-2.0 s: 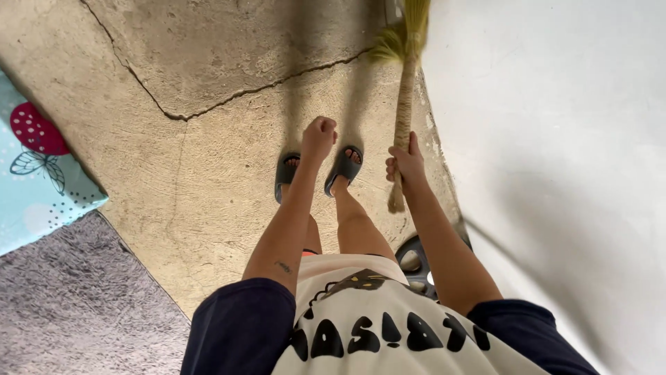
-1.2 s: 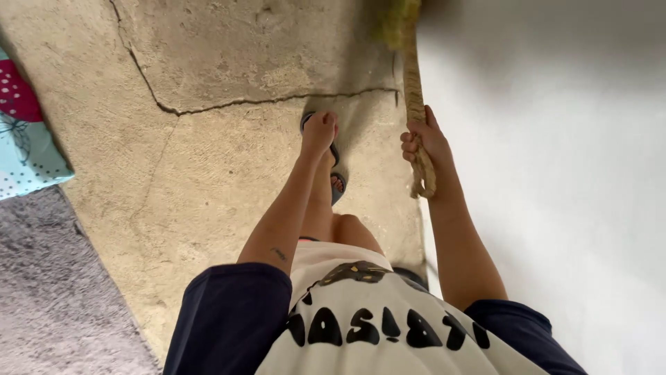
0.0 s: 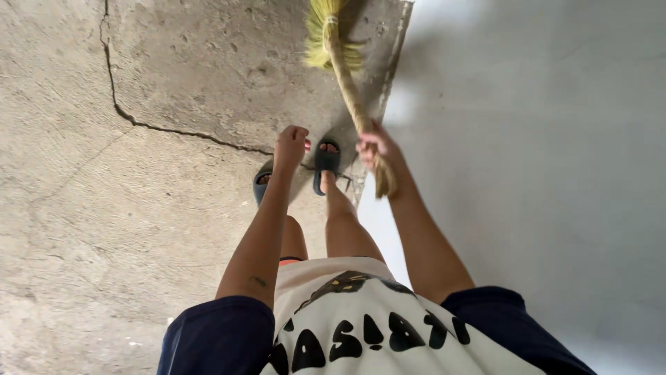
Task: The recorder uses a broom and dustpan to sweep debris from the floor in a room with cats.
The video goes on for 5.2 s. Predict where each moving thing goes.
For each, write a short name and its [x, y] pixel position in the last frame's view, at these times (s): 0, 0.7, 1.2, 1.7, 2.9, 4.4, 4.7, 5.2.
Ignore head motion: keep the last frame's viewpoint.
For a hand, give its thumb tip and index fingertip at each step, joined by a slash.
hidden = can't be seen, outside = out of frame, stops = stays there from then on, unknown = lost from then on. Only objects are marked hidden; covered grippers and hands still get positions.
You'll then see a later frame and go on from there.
yellow grass broom with woven handle: [339, 65] [229, 77] [154, 249] [236, 67] [98, 92] [85, 170] [79, 81] [28, 110]
left hand: [302, 130]/[307, 133] [244, 146]/[252, 144] [207, 221]/[215, 218] [232, 183]/[240, 180] [133, 150]/[169, 152] [104, 148]/[112, 165] [132, 108]/[141, 112] [79, 92]/[84, 109]
right hand: [362, 133]/[364, 118] [262, 135]/[262, 140] [191, 251]/[201, 255] [266, 95]/[269, 92] [165, 150]/[172, 157] [61, 80]/[65, 88] [44, 68]/[50, 76] [3, 43]/[8, 50]

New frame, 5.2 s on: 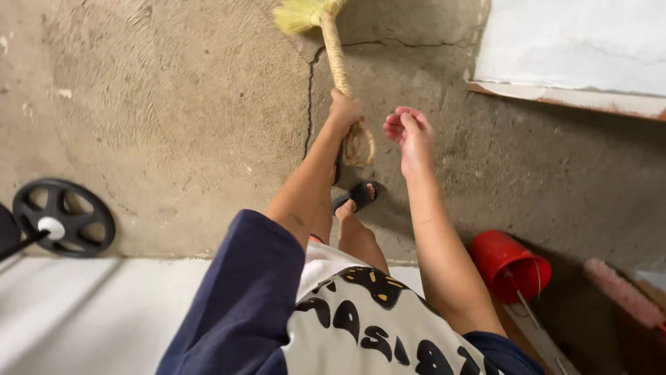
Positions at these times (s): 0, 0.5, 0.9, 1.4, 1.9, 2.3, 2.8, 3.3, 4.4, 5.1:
yellow grass broom with woven handle: [333, 47] [427, 61] [422, 99] [364, 101] [347, 115] [380, 149] [374, 163] [531, 207] outside outside
left hand: [358, 103]/[340, 92] [410, 119]/[402, 110] [398, 157]/[394, 153] [366, 175]/[355, 148] [349, 165]/[340, 155] [355, 199]/[351, 192] [383, 183]/[374, 192] [446, 213]/[436, 212] [637, 183]/[620, 188] outside
right hand: [405, 113]/[399, 111] [450, 132]/[443, 127] [420, 159]/[408, 161] [358, 149]/[348, 144] [371, 164]/[369, 159] [351, 180]/[342, 178] [387, 215]/[382, 223] [507, 248]/[508, 245] outside outside

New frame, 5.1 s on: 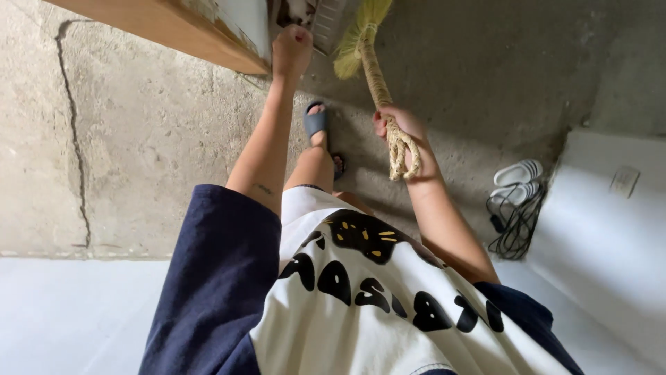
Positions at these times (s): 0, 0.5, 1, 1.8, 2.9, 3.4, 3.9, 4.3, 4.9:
yellow grass broom with woven handle: [371, 68] outside outside outside [365, 50] [336, 149] [288, 114] [283, 157] [226, 95]
beige long-handled dustpan: [327, 27] [313, 24] [316, 27] [312, 15] [307, 127] [304, 155] [296, 165] [299, 165] [277, 151]
left hand: [307, 31]/[306, 33] outside outside outside [312, 169]/[306, 177] [314, 209]/[310, 218] [313, 224]/[311, 233] [303, 220]/[303, 228] [286, 202]/[290, 210]
right hand: [380, 107]/[378, 108] [380, 4]/[378, 13] outside outside [386, 89]/[389, 85] [401, 144]/[389, 138] [333, 120]/[316, 104] [333, 122]/[312, 115] [270, 80]/[253, 68]

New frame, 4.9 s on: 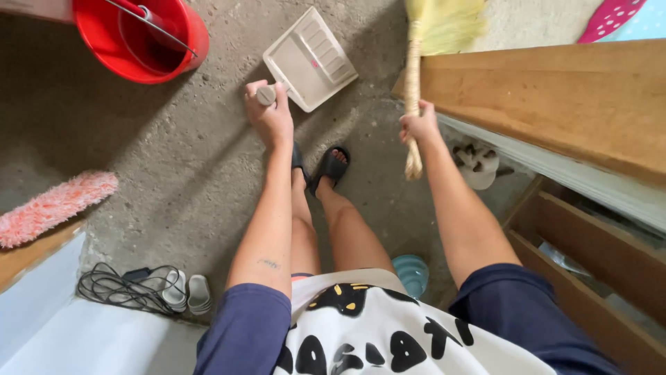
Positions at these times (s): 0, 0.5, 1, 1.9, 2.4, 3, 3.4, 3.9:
yellow grass broom with woven handle: [413, 57] [369, 56] [434, 50] [420, 37] [378, 44] [349, 23] [393, 45] [376, 31]
beige long-handled dustpan: [309, 63] [301, 52] [330, 29] [322, 9] [321, 5] [316, 1] outside outside
left hand: [279, 81]/[264, 81] [269, 56]/[258, 54] [310, 22]/[298, 16] outside outside outside outside outside
right hand: [404, 116]/[420, 101] [367, 178]/[384, 151] [421, 97]/[422, 102] [399, 82]/[402, 84] [346, 130]/[369, 114] [330, 121]/[338, 104] [347, 121]/[378, 107] [342, 107]/[362, 95]

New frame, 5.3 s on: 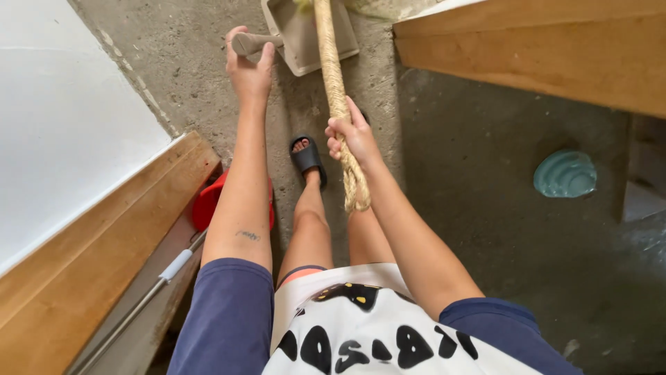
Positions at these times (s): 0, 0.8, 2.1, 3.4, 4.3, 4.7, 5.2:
yellow grass broom with woven handle: [328, 52] outside [318, 12] [336, 6] outside [304, 32] [293, 40]
beige long-handled dustpan: [307, 33] [312, 18] [312, 18] [312, 18] [280, 17] [258, 58] [257, 103]
loose green broom straws: [370, 11] [370, 11] [359, 19] [289, 12] stops
left hand: [272, 44]/[254, 31] [328, 39]/[322, 28] [332, 48]/[316, 38] [340, 34]/[321, 17] [251, 75]/[245, 78] [258, 99]/[255, 105] [261, 160]/[259, 163]
right hand: [333, 121]/[344, 96] [342, 58]/[342, 32] [381, 26]/[382, 24] [334, 20]/[332, 18] [372, 11]/outside [348, 100]/[346, 79] [326, 93]/[320, 45]

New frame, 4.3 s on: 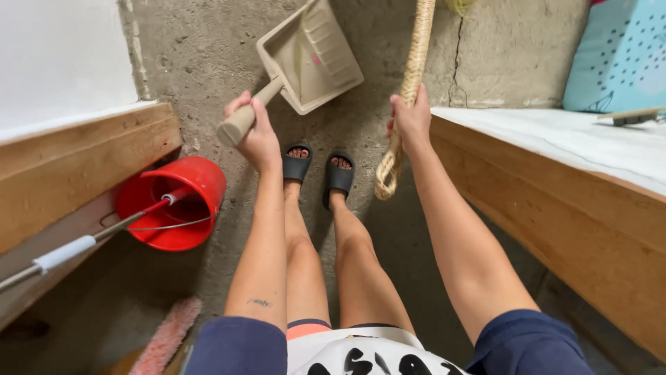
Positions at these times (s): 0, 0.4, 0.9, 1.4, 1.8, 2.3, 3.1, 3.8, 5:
yellow grass broom with woven handle: [420, 42] [324, 83] [314, 90] [239, 172] [244, 138] [246, 211] [295, 245] [312, 265] [359, 359]
beige long-handled dustpan: [309, 59] [269, 81] [247, 121] [234, 163] [235, 177] [248, 199] [268, 221] [280, 249] [297, 282]
left hand: [257, 100]/[249, 99] [251, 122]/[244, 125] [224, 182]/[221, 183] [229, 197]/[228, 199] [233, 231]/[230, 231] [248, 241]/[247, 241] [263, 254]/[260, 253] [280, 289]/[277, 288] [277, 328]/[275, 327]
right hand: [393, 98]/[411, 85] [337, 161]/[344, 142] [322, 151]/[337, 107] [307, 236]/[302, 209] [264, 177]/[256, 137] [324, 247]/[313, 215] [358, 292]/[349, 260] [341, 313]/[340, 290] outside/[386, 374]

